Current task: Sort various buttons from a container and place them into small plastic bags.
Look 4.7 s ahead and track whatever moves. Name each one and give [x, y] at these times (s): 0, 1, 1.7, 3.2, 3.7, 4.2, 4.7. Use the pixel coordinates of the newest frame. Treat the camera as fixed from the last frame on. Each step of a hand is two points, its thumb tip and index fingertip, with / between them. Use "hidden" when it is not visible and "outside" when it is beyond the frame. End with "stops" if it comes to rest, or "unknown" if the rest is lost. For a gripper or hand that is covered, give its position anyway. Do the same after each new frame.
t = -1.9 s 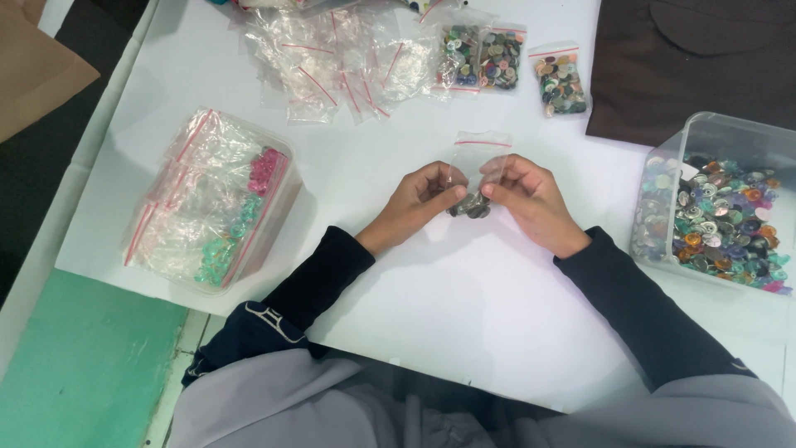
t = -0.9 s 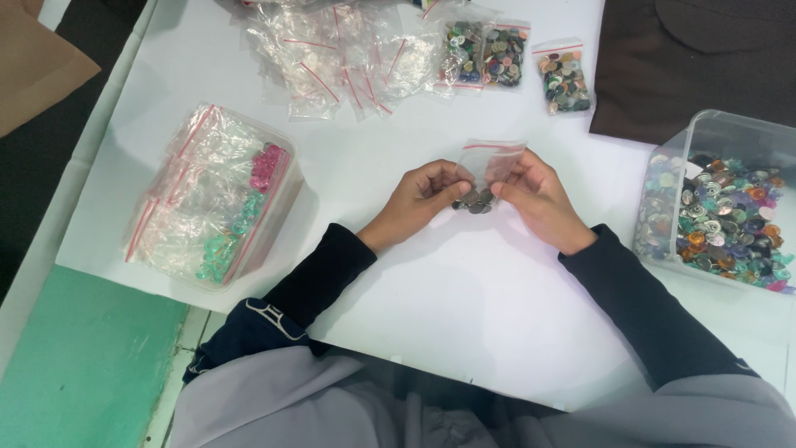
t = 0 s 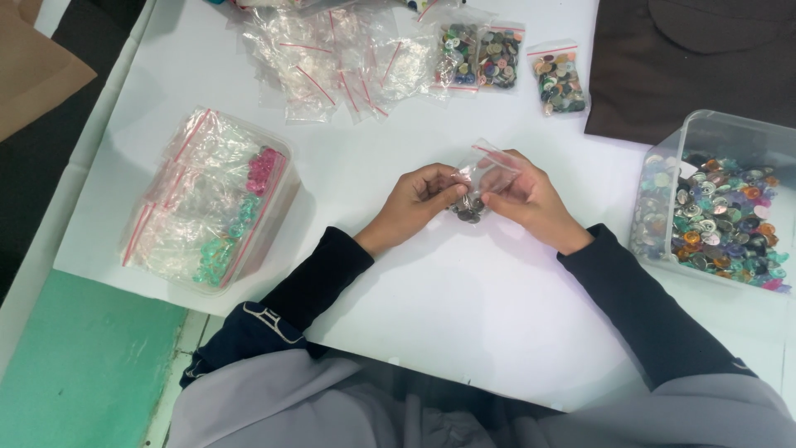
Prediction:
small zip bag of dark buttons: [475, 187] [471, 213] [472, 216] [475, 222] [474, 222] [472, 201] [474, 165]
left hand: [464, 190]/[468, 182] [458, 181]/[456, 188] [465, 190]/[457, 189] [464, 196]/[463, 194] [464, 195]/[461, 195] [451, 174]/[451, 185] [454, 175]/[448, 157]
right hand: [482, 198]/[478, 163] [495, 174]/[493, 180] [482, 186]/[481, 185] [474, 196]/[480, 195] [474, 196]/[476, 195] [482, 181]/[479, 181] [480, 185]/[475, 170]

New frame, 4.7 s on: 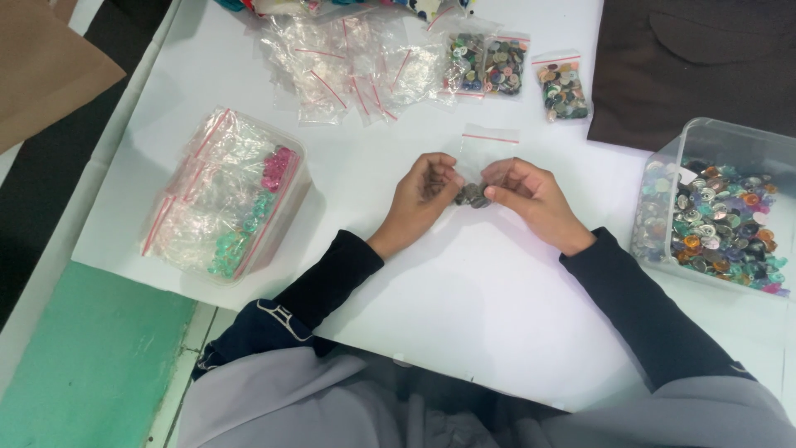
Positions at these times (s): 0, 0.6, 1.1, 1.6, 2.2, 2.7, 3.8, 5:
small zip bag of dark buttons: [480, 172] [438, 165] [292, 183] [293, 240] [283, 238] [262, 175] stops
left hand: [460, 181]/[455, 164] [424, 189]/[410, 170] [277, 239]/[269, 227] [277, 271]/[274, 281] [290, 272]/[276, 283] [428, 257]/[423, 247] [704, 240]/[752, 173] [679, 209]/[701, 186]
right hand: [486, 191]/[481, 176] [462, 175]/[474, 153] [320, 193]/[310, 184] [305, 233]/[294, 233] [298, 258]/[299, 244] [422, 214]/[410, 208] [697, 233]/[717, 178] [761, 197]/[773, 148]

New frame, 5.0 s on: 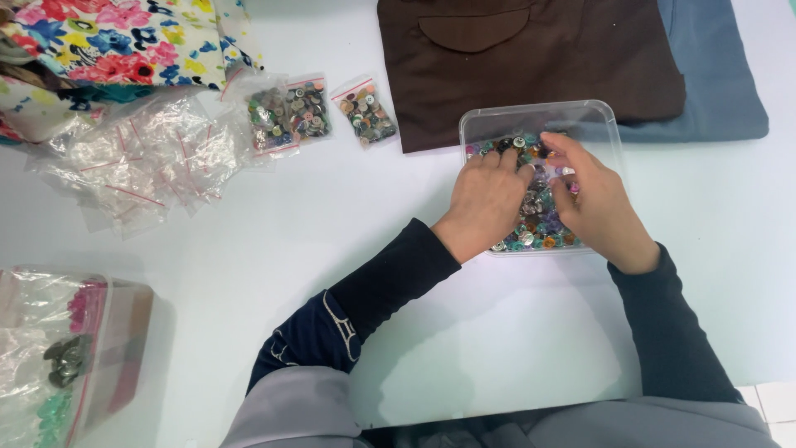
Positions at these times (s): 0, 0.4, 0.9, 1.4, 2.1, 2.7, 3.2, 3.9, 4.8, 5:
shiny pale green button: hidden hidden hidden hidden hidden hidden hidden hidden [405, 214] [381, 223]
shiny pale green button: hidden hidden hidden hidden hidden hidden hidden hidden [423, 303] [403, 253]
left hand: [512, 204]/[520, 179] [504, 196]/[510, 186] [500, 192]/[511, 176] [495, 201]/[506, 191] [495, 189]/[508, 180] [496, 185]/[506, 181] [503, 184]/[516, 174] [510, 187]/[514, 176] [402, 220]/[401, 212] [377, 229]/[379, 220]
right hand: [555, 183]/[544, 139] [529, 225]/[527, 178] [544, 191]/[537, 173] [556, 184]/[538, 162] [527, 216]/[522, 200] [533, 186]/[527, 182] [529, 206]/[527, 192] [529, 206]/[531, 196] [426, 308]/[421, 306] [402, 263]/[403, 256]

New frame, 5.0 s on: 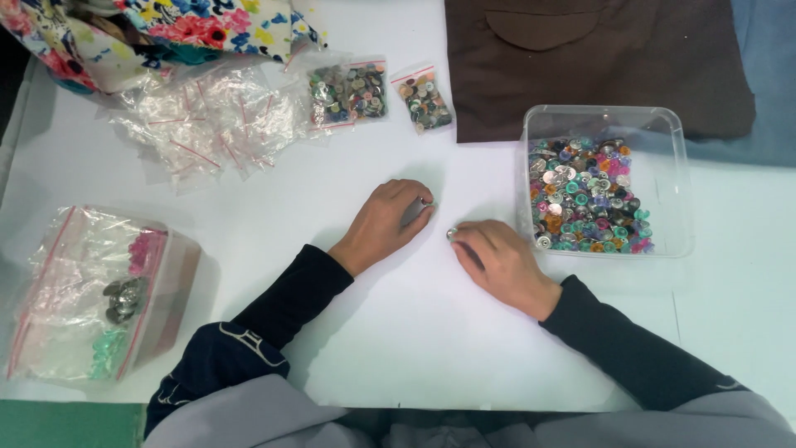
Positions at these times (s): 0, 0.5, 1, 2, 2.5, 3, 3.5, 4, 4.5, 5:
shiny pale green button: [429, 204] [421, 204] [419, 200] [429, 189] [429, 189] [429, 189] [429, 189] [429, 189] [405, 179] [402, 187]
shiny pale green button: [451, 234] [443, 199] [451, 198] [458, 193] [462, 189] [462, 189] [462, 189] [462, 189] hidden hidden
shiny pale green button: hidden hidden hidden hidden hidden hidden [484, 111] [374, 185] hidden hidden
shiny pale green button: hidden hidden hidden hidden hidden hidden hidden [432, 253] [379, 182] [380, 185]
left hand: [427, 209]/[430, 200] [426, 210]/[426, 202] [422, 207]/[423, 195] [542, 181]/[547, 174] [546, 174]/[549, 169] [554, 156]/[557, 149] [482, 116]/[488, 103] [379, 194]/[374, 170] [380, 191]/[380, 178] [379, 192]/[381, 180]
right hand: [451, 243]/[451, 236] [446, 206]/[445, 201] [453, 204]/[448, 195] [558, 192]/[557, 162] [565, 170]/[567, 178] [573, 147]/[568, 144] [598, 122]/[584, 116] [432, 261]/[428, 248] [408, 184]/[408, 171] [405, 192]/[403, 185]

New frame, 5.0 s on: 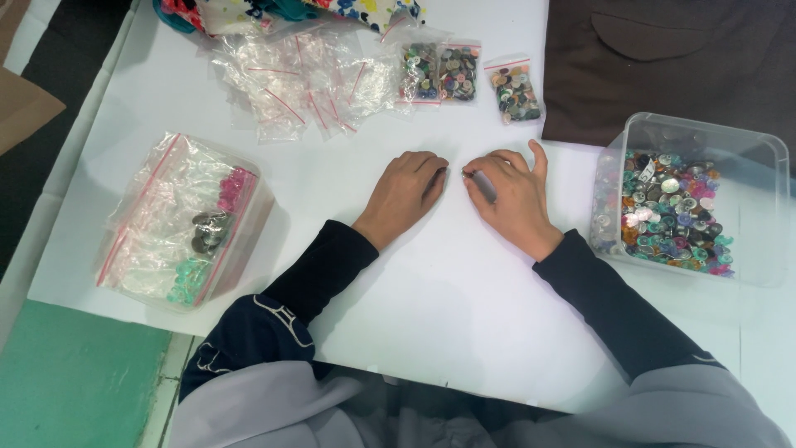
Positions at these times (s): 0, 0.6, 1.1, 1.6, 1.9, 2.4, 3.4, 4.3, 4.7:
shiny pale green button: [468, 174] [469, 175] [510, 184] stops
shiny pale green button: hidden hidden [498, 180] [499, 178] [499, 176] [542, 193] stops
shiny pale green button: [443, 169] [441, 172] [440, 171] [440, 173] [439, 173] [481, 181] stops
left hand: [442, 175]/[445, 165] [441, 179]/[441, 169] [442, 179]/[441, 167] [440, 178]/[441, 167] [441, 179]/[441, 168] [457, 184]/[463, 158] [631, 211]/[632, 211] [684, 199]/[694, 197] [700, 183]/[683, 195]
right hand: [469, 180]/[467, 173] [467, 181]/[470, 172] [497, 190]/[501, 176] [502, 186]/[503, 180] [501, 184]/[501, 182] [511, 229]/[513, 211] [664, 235]/[659, 213] [722, 208]/[720, 181] [710, 214]/[720, 183]

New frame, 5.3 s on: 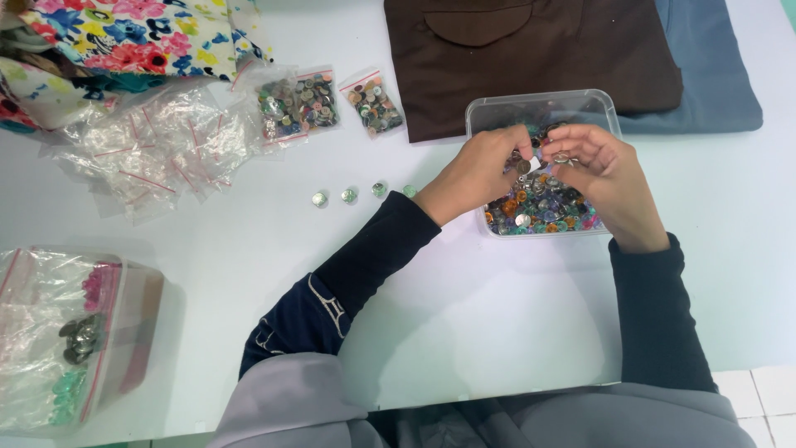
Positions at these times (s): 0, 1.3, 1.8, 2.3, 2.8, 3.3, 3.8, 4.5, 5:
shiny pale green button: hidden [392, 236] [391, 219] [390, 218] [388, 216] [391, 214] [390, 204] stops
shiny pale green button: hidden [434, 265] [417, 236] [419, 223] [419, 213] [418, 209] hidden hidden [419, 201]
left hand: [516, 171]/[527, 160] [387, 243]/[393, 233] [391, 226]/[392, 216] [392, 227]/[392, 217] [389, 227]/[392, 212] [393, 227]/[395, 210] [475, 227]/[484, 213] [492, 189]/[496, 192] [496, 187]/[497, 192]
right hand: [550, 171]/[547, 139] [432, 279]/[423, 278] [413, 236]/[417, 233] [409, 245]/[414, 234] [413, 246]/[413, 218] [415, 247]/[409, 223] [498, 196]/[493, 193] [518, 197]/[506, 193] [510, 200]/[513, 193]

